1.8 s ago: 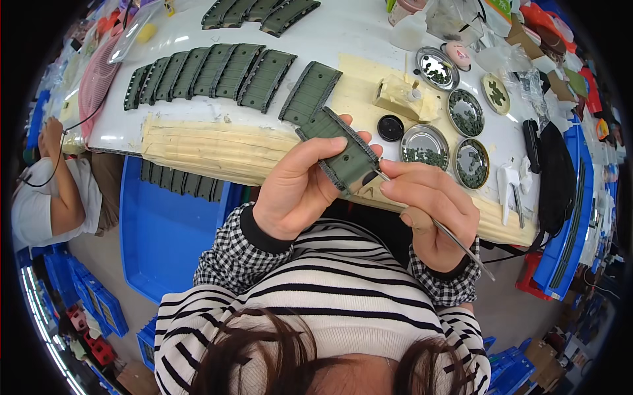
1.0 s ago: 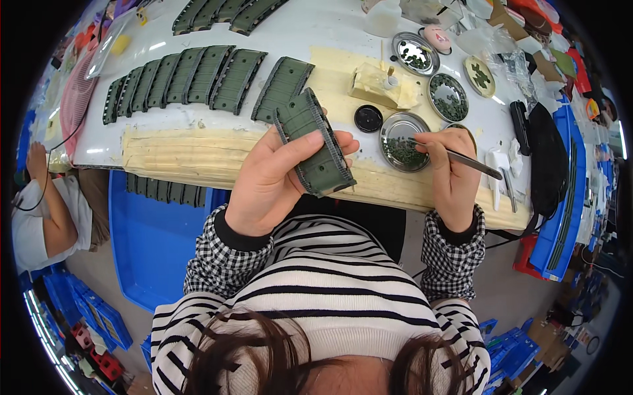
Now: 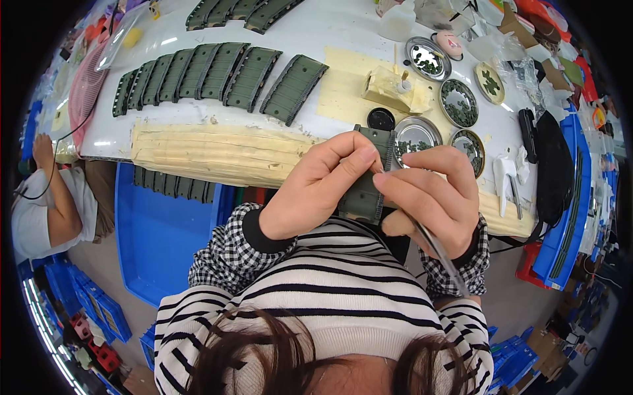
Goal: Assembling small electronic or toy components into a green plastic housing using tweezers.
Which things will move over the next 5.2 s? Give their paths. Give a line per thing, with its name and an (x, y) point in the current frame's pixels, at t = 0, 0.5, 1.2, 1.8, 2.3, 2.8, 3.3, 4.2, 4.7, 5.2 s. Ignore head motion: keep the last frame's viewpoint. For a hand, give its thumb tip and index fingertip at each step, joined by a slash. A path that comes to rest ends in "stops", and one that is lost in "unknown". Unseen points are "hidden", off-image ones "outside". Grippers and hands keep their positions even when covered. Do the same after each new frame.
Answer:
green toy tank hull: (366, 174) (366, 175) (353, 163) (314, 126) (316, 125) (321, 125) (320, 124) (324, 127) (336, 103) (347, 108)
metal tweezers: (427, 235) (446, 194) (461, 171) (435, 140) (458, 198) (431, 199) (429, 202) (425, 214) (462, 192) (436, 180)
left hand: (367, 149)/(375, 168) (363, 143)/(375, 167) (342, 137)/(370, 128) (298, 117)/(285, 72) (300, 114)/(297, 81) (311, 119)/(303, 80) (312, 118)/(302, 79) (314, 122)/(305, 80) (283, 76)/(341, 88) (296, 82)/(355, 103)
right hand: (379, 218)/(385, 177) (417, 183)/(396, 158) (441, 144)/(414, 142) (408, 123)/(400, 121) (426, 171)/(407, 158) (390, 177)/(374, 162) (380, 180)/(371, 162) (381, 198)/(375, 168) (481, 225)/(448, 155) (401, 157)/(409, 125)

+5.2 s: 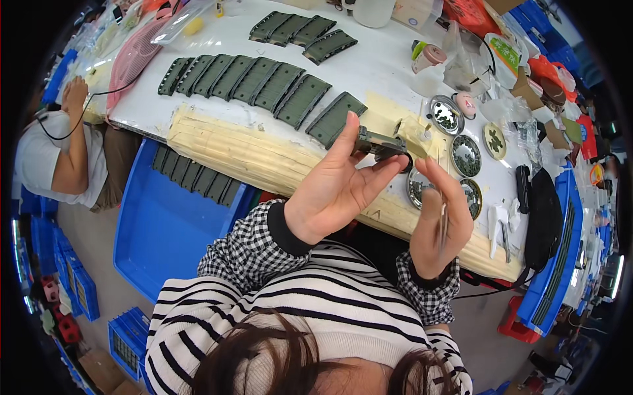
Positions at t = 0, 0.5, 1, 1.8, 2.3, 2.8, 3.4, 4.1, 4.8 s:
green toy tank hull: (380, 144) (379, 230) (358, 214) (362, 203) (375, 203) (376, 206) (377, 208) (369, 207) (361, 205)
metal tweezers: (442, 209) (423, 229) (487, 160) (484, 158) (456, 229) (439, 224) (432, 232) (480, 199) (475, 218)
left hand: (347, 114)/(385, 141) (367, 196)/(401, 216) (368, 204)/(376, 198) (369, 206)/(376, 177) (380, 211)/(387, 181) (379, 217)/(384, 194) (379, 220)/(386, 194) (376, 214)/(382, 193) (373, 206)/(382, 181)
right hand: (417, 189)/(427, 164) (391, 224)/(392, 203) (485, 157)/(483, 149) (481, 156)/(483, 149) (425, 203)/(428, 191) (408, 199)/(415, 185) (408, 205)/(408, 189) (469, 194)/(475, 192) (463, 205)/(469, 195)

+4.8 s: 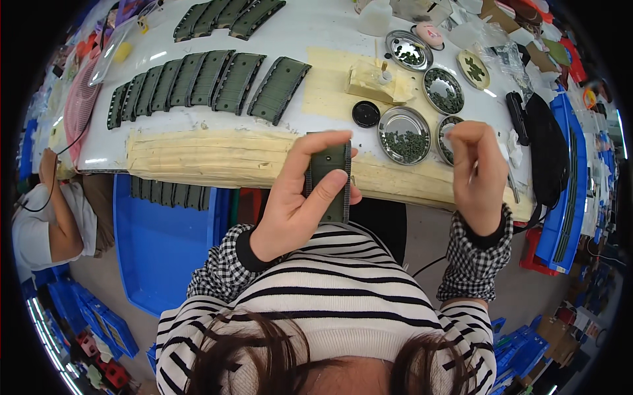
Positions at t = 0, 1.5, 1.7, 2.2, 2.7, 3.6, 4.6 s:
green toy tank hull: (327, 178) (348, 178) (349, 176) (351, 175) (325, 165) (329, 181) (330, 163)
metal tweezers: (471, 164) (399, 208) (394, 216) (403, 210) (409, 87) (448, 150) (431, 153)
thin glue applicator stick: (385, 67) (385, 67) (385, 67) (385, 67) (386, 67) (395, 109) (383, 114)
left hand: (341, 176)/(347, 144) (349, 189)/(358, 126) (350, 190)/(356, 124) (352, 187)/(358, 129) (312, 128)/(347, 114) (318, 141)/(361, 130) (347, 175)/(354, 121)
right hand: (454, 150)/(458, 138) (370, 161)/(373, 145) (371, 166)/(373, 148) (370, 168)/(370, 146) (401, 86)/(394, 63) (403, 112)/(393, 102) (385, 116)/(379, 106)

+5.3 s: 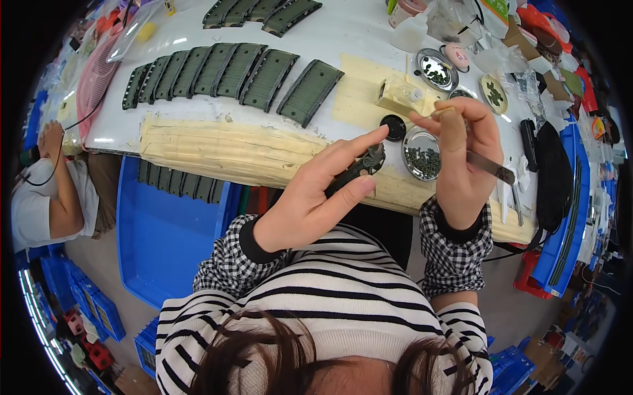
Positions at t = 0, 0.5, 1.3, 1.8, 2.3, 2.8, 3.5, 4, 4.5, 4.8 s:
green toy tank hull: (356, 170) (350, 173) (341, 185) (342, 188) (340, 180) (352, 161) (350, 134) (330, 116) (247, 190) (184, 236)
metal tweezers: (475, 160) (447, 122) (450, 198) (450, 197) (458, 190) (443, 187) (445, 192) (438, 197) (454, 203) (434, 211)
thin glue applicator stick: (439, 113) (426, 90) (422, 88) (422, 88) (422, 88) (422, 88) (422, 88) (422, 88) (422, 88) hidden
pair of green toy tank hulls: (289, 87) (289, 87) (289, 87) (289, 87) (289, 87) (289, 87) (289, 87) (285, 81) (228, 120) (163, 217)
left hand: (370, 181)/(379, 132) (345, 151)/(370, 129) (337, 146)/(373, 143) (337, 148)/(379, 145) (335, 145)/(368, 139) (353, 169)/(368, 133) (357, 150)/(346, 102) (345, 132)/(321, 95) (268, 193)/(248, 148) (198, 235)/(180, 222)
right hand: (443, 112)/(439, 102) (434, 97)/(437, 84) (410, 196)/(417, 158) (410, 194)/(415, 169) (417, 189)/(427, 161) (410, 185)/(412, 173) (416, 188)/(415, 182) (418, 194)/(411, 188) (435, 200)/(426, 193) (415, 204)/(405, 197)

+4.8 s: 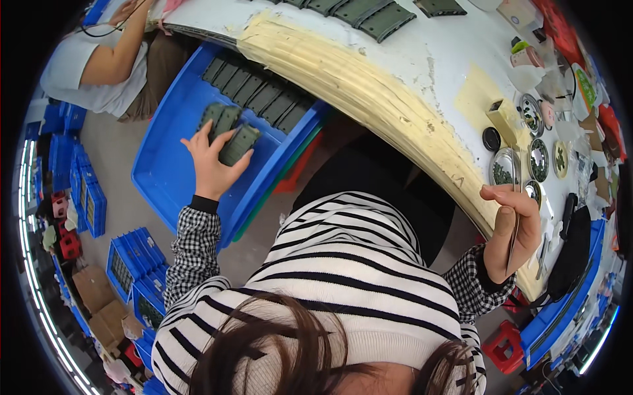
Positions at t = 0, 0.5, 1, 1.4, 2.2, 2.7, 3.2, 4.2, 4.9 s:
green toy tank hull: (238, 145) (257, 165) (257, 165) (257, 165) (257, 165) (257, 165) (257, 165) (257, 165) hidden
metal tweezers: (515, 215) (507, 211) (508, 207) (511, 218) (508, 202) (507, 202) (507, 210) (496, 202) (513, 215)
pair of green toy tank hulls: (219, 119) (246, 142) stops
pair of green toy tank hulls: (374, 14) (374, 14) (374, 14) (394, 24) (201, 118) (222, 123) stops
left hand: (246, 154)/(233, 133) (256, 167)/(243, 142) (364, 41)/(350, 2) (392, 40)/(371, 15) (208, 134)/(195, 118) (212, 105)/(201, 91) outside (206, 45)/(203, 43) (440, 15)/outside
right hand: (502, 203)/(497, 193) (492, 199)/(488, 191) (491, 198)/(489, 191) (505, 207)/(497, 199) (497, 198)/(491, 188) (491, 193)/(486, 186) (493, 205)/(488, 197) (516, 232)/(489, 168) (495, 221)/(514, 183)

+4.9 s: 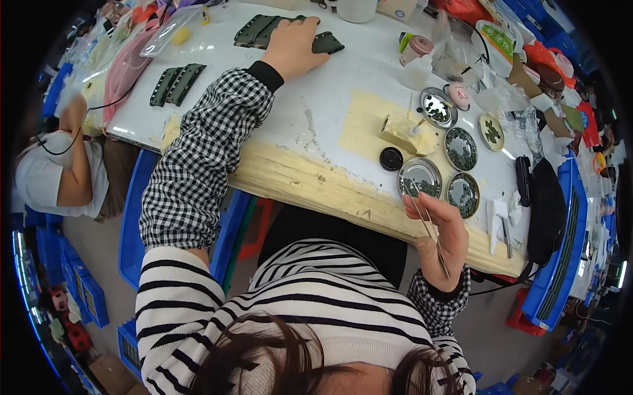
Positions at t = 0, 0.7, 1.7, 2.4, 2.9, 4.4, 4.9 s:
metal tweezers: (428, 227) (431, 228) (455, 203) (437, 239) (440, 228) (446, 192) (438, 180)
green toy tank hull: (321, 43) (356, 190) (352, 181) (376, 194) (377, 198) (344, 170) (334, 170)
left hand: (323, 52)/(316, 25) (361, 178)/(366, 161) (360, 175)/(361, 145) (386, 178)/(389, 196) (375, 170)/(389, 188) (352, 174)/(349, 131) (338, 163)/(346, 142)
right hand: (408, 241)/(423, 195) (398, 227)/(409, 219) (435, 188)/(431, 181) (396, 223)/(405, 197) (404, 213)/(407, 193) (425, 172)/(416, 166) (413, 163)/(410, 159)

